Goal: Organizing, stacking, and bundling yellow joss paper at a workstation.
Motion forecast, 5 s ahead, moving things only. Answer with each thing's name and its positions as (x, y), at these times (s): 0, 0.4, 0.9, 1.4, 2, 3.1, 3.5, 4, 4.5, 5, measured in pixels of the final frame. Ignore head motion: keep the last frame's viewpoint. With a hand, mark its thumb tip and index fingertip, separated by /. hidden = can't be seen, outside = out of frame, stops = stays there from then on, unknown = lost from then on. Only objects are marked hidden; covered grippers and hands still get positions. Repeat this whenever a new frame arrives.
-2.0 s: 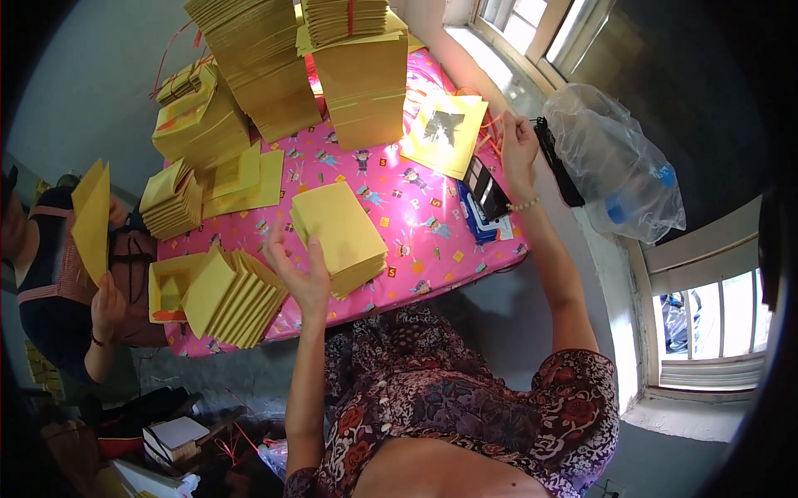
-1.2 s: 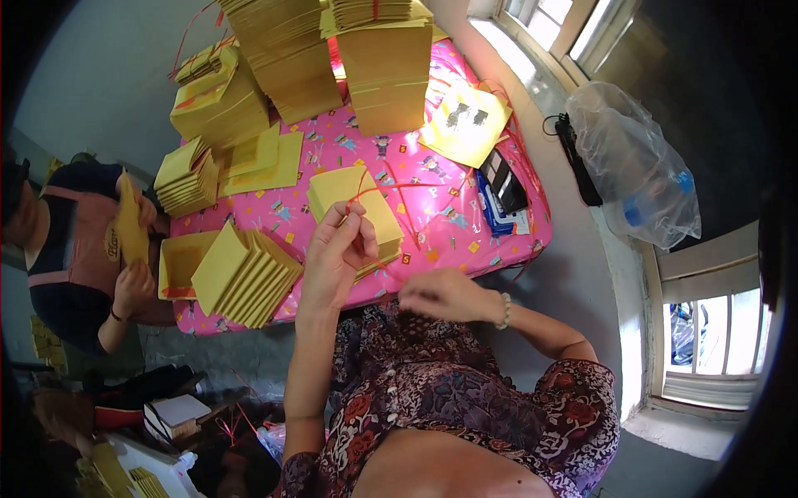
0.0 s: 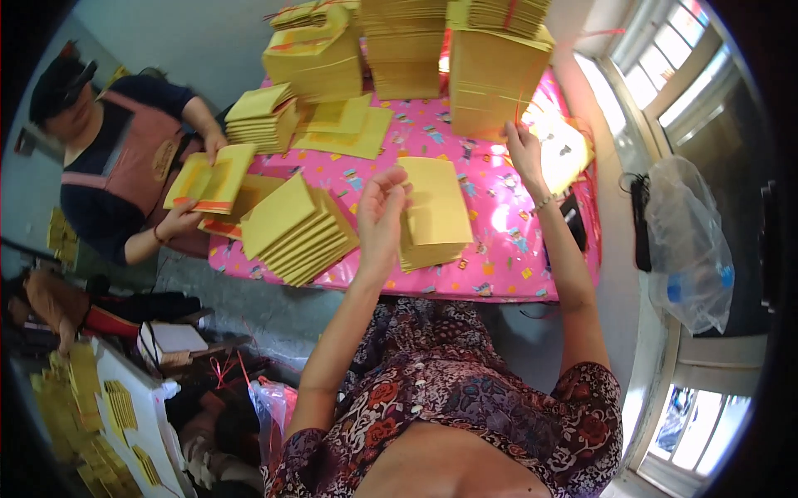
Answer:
red plastic tie string: (520, 115) (488, 177) (482, 161) (490, 175) (504, 184) stops
left hand: (399, 188)/(399, 171) (350, 212)/(347, 196) (376, 220)/(375, 205) (298, 167)/(295, 155) (264, 147)/(271, 153) (254, 132)/(271, 141) (302, 136)/(302, 129) (425, 215)/(385, 191) (415, 224)/(390, 199) (432, 213)/(392, 184)
right hand: (507, 123)/(503, 137) (487, 180)/(506, 193) (510, 160)/(486, 161) (483, 213)/(474, 200) (477, 231)/(471, 223) (487, 243)/(482, 236) (490, 238)/(487, 228) (452, 210)/(465, 186) (437, 222)/(454, 185) (453, 207)/(466, 181)

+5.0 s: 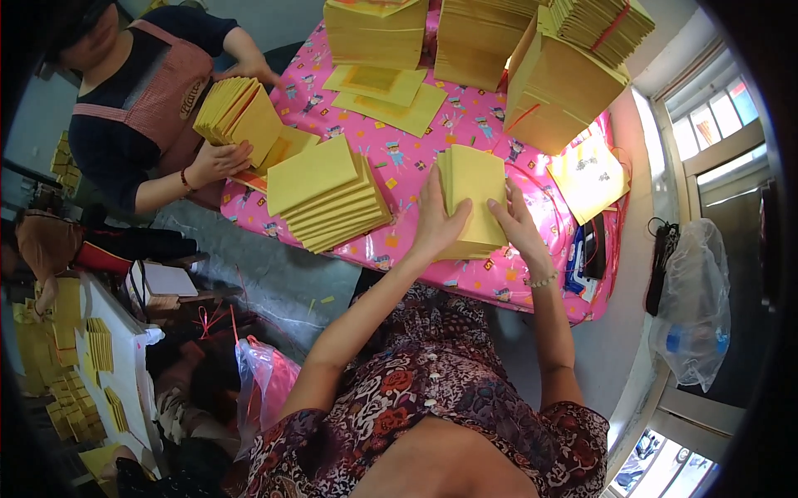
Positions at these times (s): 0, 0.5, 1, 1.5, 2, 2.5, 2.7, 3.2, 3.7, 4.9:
fanned stack of folded yellow joss paper: (327, 193) (327, 193) (344, 193) (343, 199) stops
left hand: (468, 203)/(432, 165) (313, 188)/(273, 169) (304, 192)/(288, 177) (313, 213)/(293, 197) (316, 214)/(306, 201) (319, 215)/(317, 205) (320, 217)/(309, 208) (322, 222)/(325, 200) (317, 223)/(321, 201) (313, 222)/(317, 201)
right hand: (489, 202)/(504, 179) (414, 163)/(425, 131) (359, 169)/(365, 171) (363, 188)/(381, 170) (364, 191)/(382, 173) (367, 184)/(382, 175) (366, 185)/(379, 180) (396, 241)/(402, 210) (385, 245)/(400, 215) (380, 249)/(397, 205)

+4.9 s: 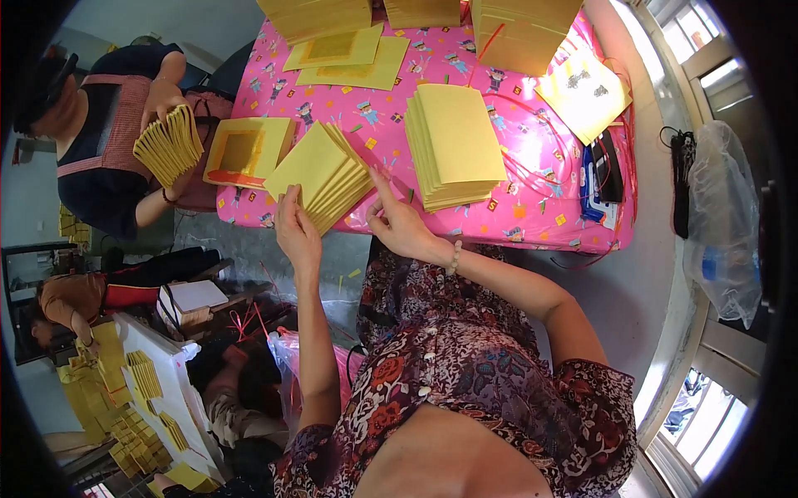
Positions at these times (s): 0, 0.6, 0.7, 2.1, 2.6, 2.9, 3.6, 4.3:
red plastic tie string: (536, 122) (536, 122) (536, 122) (536, 122) (536, 122) (532, 116) (509, 163) (520, 167)
left hand: (297, 208)/(296, 187) (299, 206)/(294, 187) (300, 205)/(293, 187) (272, 207)/(252, 200) (460, 165)/(454, 126) (448, 177)/(441, 140) (468, 199)/(450, 141) (465, 200)/(433, 145)
right hand: (372, 218)/(378, 168) (358, 196)/(388, 156) (354, 192)/(389, 154) (508, 140)/(504, 124) (480, 155)/(481, 137) (507, 163)/(512, 155) (438, 92)/(437, 77) (435, 111)/(433, 103)

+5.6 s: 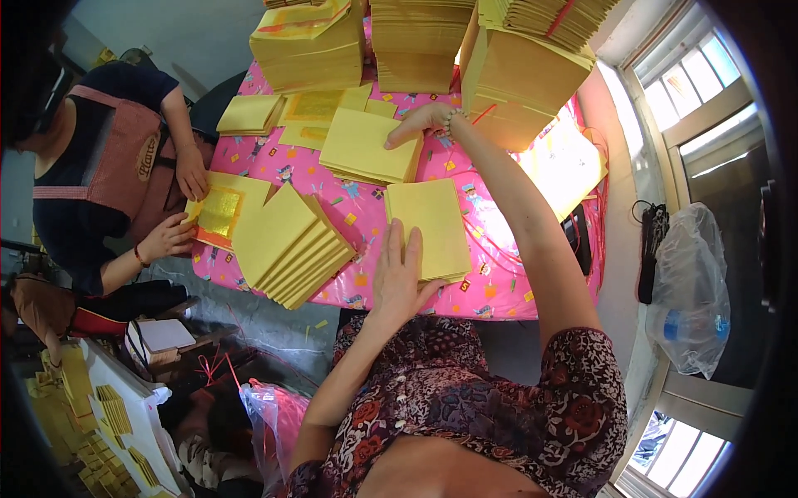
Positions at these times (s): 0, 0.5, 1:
thick bunch of folded yellow joss paper: (372, 146) (390, 130) (462, 214)
right hand: (387, 149)/(394, 143) (403, 132)/(419, 123) (468, 193)/(456, 193)

